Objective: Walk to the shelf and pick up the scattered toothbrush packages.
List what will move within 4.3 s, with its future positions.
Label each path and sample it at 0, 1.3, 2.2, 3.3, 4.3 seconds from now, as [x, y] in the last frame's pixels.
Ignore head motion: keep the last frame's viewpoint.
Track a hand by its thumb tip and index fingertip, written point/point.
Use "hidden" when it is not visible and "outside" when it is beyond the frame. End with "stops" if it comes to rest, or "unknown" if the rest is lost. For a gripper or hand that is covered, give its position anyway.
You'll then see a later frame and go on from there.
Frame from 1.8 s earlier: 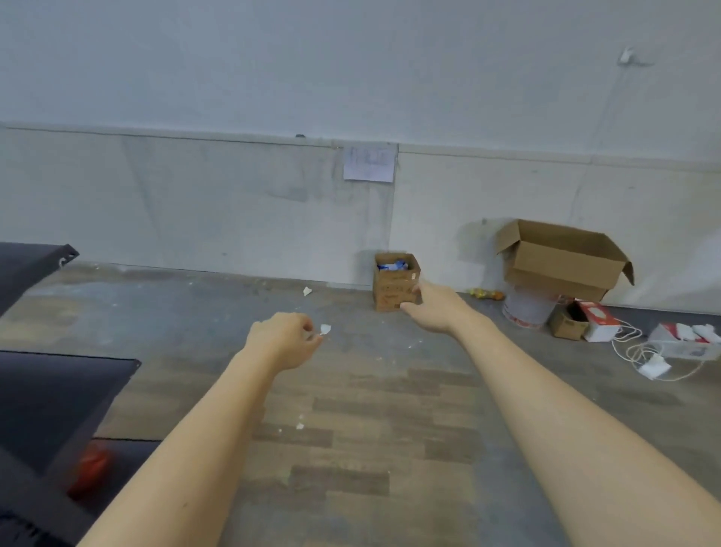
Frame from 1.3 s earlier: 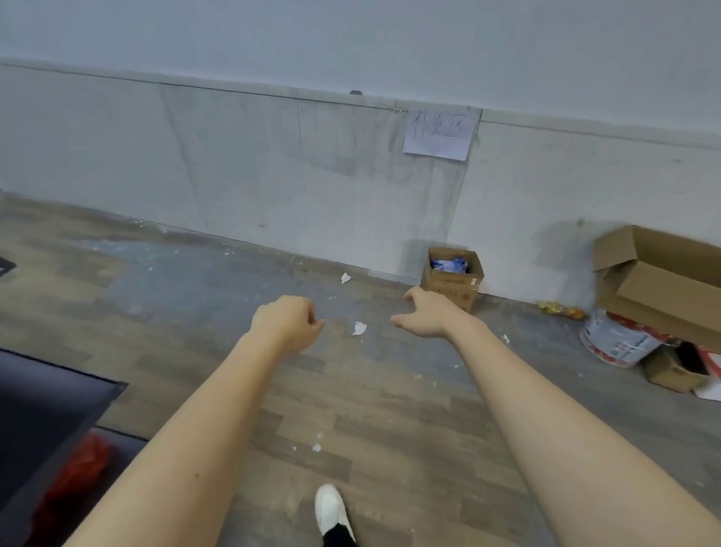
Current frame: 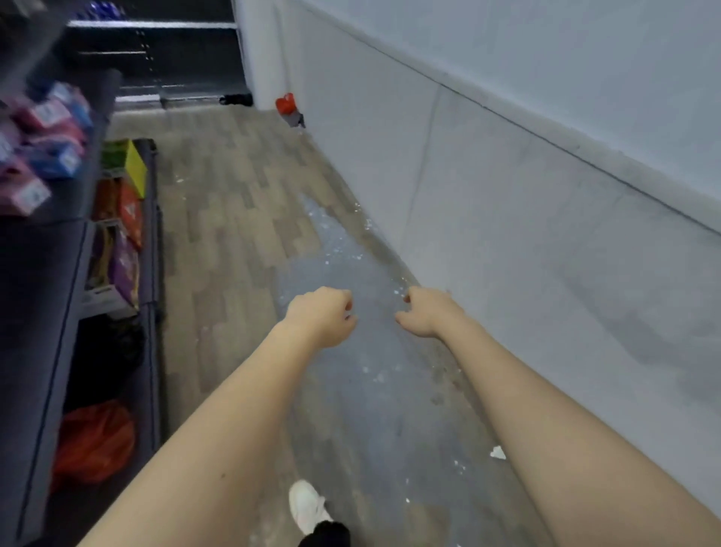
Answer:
left hand: [353, 311]/[346, 304] [45, 110]/[32, 115] outside outside outside
right hand: [399, 313]/[408, 299] [70, 101]/[70, 98] outside outside outside

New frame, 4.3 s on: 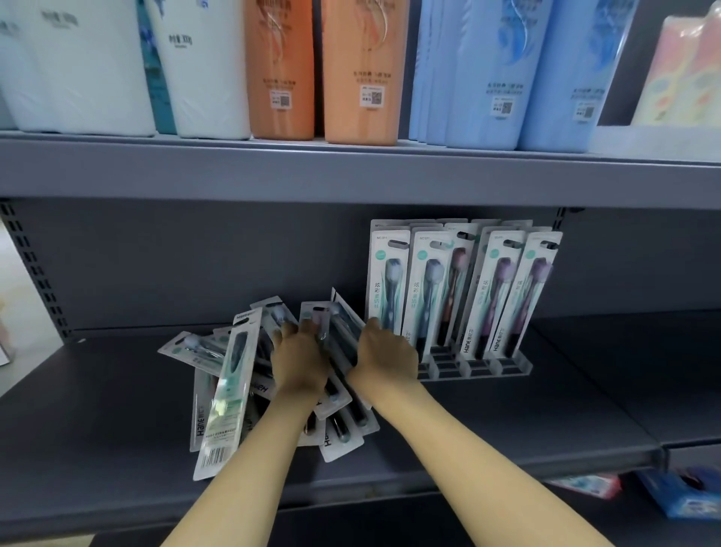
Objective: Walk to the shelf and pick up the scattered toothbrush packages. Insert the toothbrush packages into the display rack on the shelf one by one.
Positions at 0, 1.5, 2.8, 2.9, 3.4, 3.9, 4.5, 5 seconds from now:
blue toothbrush package: [351, 336] [338, 373] [338, 309] [345, 307] [374, 282] [414, 259] [467, 278] [442, 300]
pink toothbrush package: [321, 350] [321, 350] [339, 315] [346, 310] [372, 275] [372, 284] [343, 284] [335, 283]
blue toothbrush package: hidden [299, 327] [306, 329] [314, 327] [347, 314] [355, 305] [328, 301] [322, 301]
green toothbrush package: hidden [271, 315] [272, 321] [279, 319] [307, 311] [319, 305] [291, 306] [285, 306]
left hand: [322, 337]/[310, 327] [304, 311]/[295, 316] [306, 362]/[324, 339] [315, 365]/[331, 335] [366, 338]/[356, 316] [362, 320]/[355, 300] [345, 325]/[332, 308] [342, 322]/[333, 304]
right hand: [364, 366]/[370, 335] [319, 366]/[338, 369] [313, 327]/[324, 310] [320, 323]/[334, 308] [362, 304]/[386, 303] [395, 274]/[431, 286] [453, 303]/[472, 327] [421, 334]/[439, 351]

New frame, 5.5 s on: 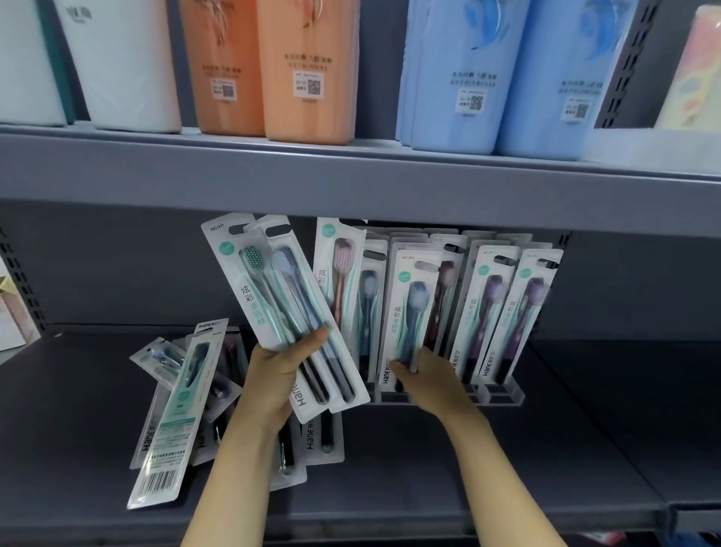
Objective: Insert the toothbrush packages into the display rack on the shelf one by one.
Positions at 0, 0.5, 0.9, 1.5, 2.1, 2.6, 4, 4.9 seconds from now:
pink toothbrush package: [337, 293] [372, 295] [386, 300] [409, 319] [403, 319] [412, 327] [401, 353] [401, 353]
blue toothbrush package: [312, 312] [346, 323] [361, 327] [320, 313] [324, 313] [325, 309] [357, 310] [352, 321]
green toothbrush package: [270, 316] [304, 324] [317, 327] [277, 317] [278, 315] [280, 313] [280, 307] [291, 304]
left hand: [329, 338]/[323, 311] [362, 351]/[357, 326] [385, 353]/[374, 330] [333, 340]/[326, 321] [336, 338]/[330, 319] [338, 336]/[332, 315] [299, 307]/[302, 309] [317, 312]/[322, 319]
right hand: [393, 358]/[412, 373] [393, 351]/[423, 375] [385, 355]/[388, 371] [420, 352]/[423, 372] [415, 354]/[418, 373] [419, 359]/[420, 378] [352, 283]/[376, 291] [350, 292]/[380, 245]

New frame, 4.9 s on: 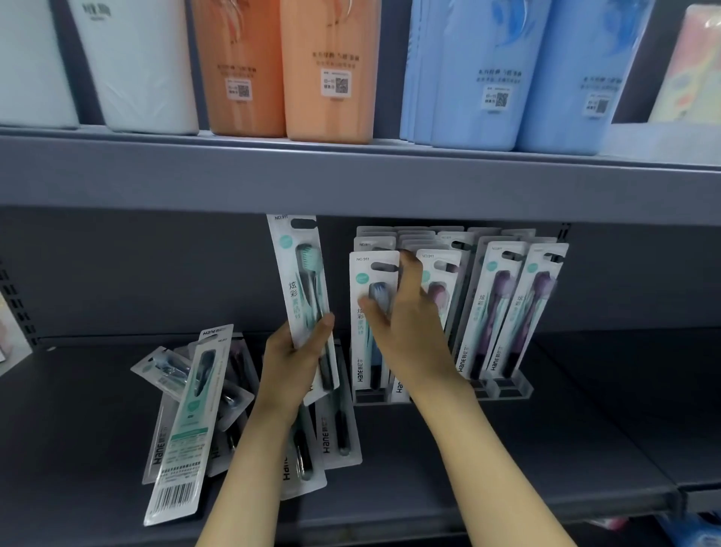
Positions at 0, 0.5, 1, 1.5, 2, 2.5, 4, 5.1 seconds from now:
green toothbrush package: [304, 307] [296, 311] [349, 322] [376, 325] stops
pair of green toothbrush packages: [319, 420] [319, 420] [319, 420] [319, 420] [319, 420] [319, 420] [296, 401] [207, 334]
left hand: [330, 313]/[336, 321] [333, 328]/[337, 319] [374, 343]/[378, 326] [394, 342]/[400, 332] [395, 350]/[394, 338] [394, 355]/[378, 363] [272, 393]/[285, 383] [245, 338]/[234, 340]
right hand: [365, 292]/[393, 244] [373, 282]/[374, 239] [395, 265]/[377, 224] [379, 259]/[373, 235] [392, 257]/[378, 249] [388, 258]/[377, 250] [299, 422]/[307, 415] [298, 356]/[296, 350]

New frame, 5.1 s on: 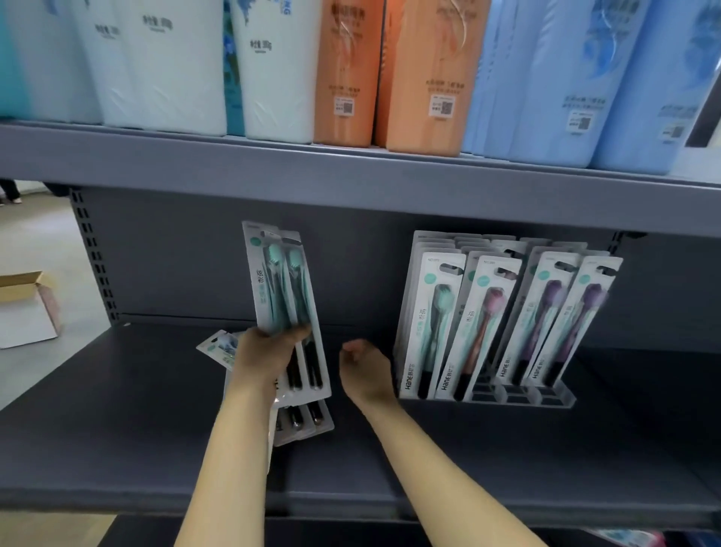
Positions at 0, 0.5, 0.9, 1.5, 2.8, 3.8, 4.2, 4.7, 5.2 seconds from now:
pair of green toothbrush packages: [286, 316] [256, 331] [264, 338] [275, 339] [447, 308] [465, 307] [472, 307] [495, 312] [525, 323]
blue toothbrush package: [270, 423] [270, 423] [312, 359] [351, 350] [589, 333] [563, 321] [556, 325] [551, 328] [557, 326]
blue toothbrush package: [231, 355] [231, 355] hidden hidden [404, 311] [407, 306] [413, 309] [436, 318] [474, 334]
left hand: [310, 324]/[297, 326] [284, 340]/[271, 345] [294, 339]/[281, 352] [303, 336]/[318, 342] [463, 354]/[466, 342] [478, 344]/[479, 334] [483, 348]/[486, 337] [504, 357]/[506, 342] [533, 366]/[536, 348]
right hand: [351, 346]/[347, 341] [285, 375]/[300, 362] [297, 356]/[299, 366] [340, 346]/[343, 362] [545, 343]/[571, 315] [557, 322]/[551, 319] [548, 328]/[547, 329] [545, 330]/[556, 336] [571, 313]/[581, 300]

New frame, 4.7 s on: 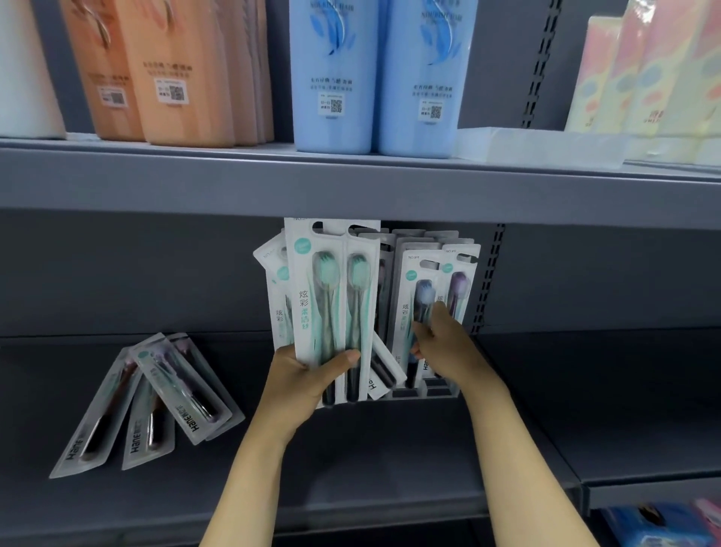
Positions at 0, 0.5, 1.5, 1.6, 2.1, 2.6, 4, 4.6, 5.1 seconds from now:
pair of green toothbrush packages: [332, 309] [365, 317] [369, 318] [372, 318] [380, 313] [338, 306] [361, 303] [371, 306] [391, 310]
blue toothbrush package: [329, 316] [372, 329] [377, 329] [376, 330] [380, 318] [464, 297] [448, 313] [452, 320] [453, 317]
left hand: [355, 354]/[354, 338] [384, 361]/[386, 342] [389, 358]/[391, 342] [390, 359]/[392, 341] [394, 354]/[396, 335] [368, 348]/[367, 333] [386, 341]/[387, 330] [394, 342]/[394, 341] [399, 347]/[405, 345]
right hand: [418, 322]/[423, 327] [428, 303]/[443, 290] [419, 313]/[427, 322] [419, 317]/[433, 311] [411, 341]/[396, 339] [484, 323]/[470, 328] [459, 335]/[447, 340] [459, 345]/[450, 355] [473, 344]/[469, 339]

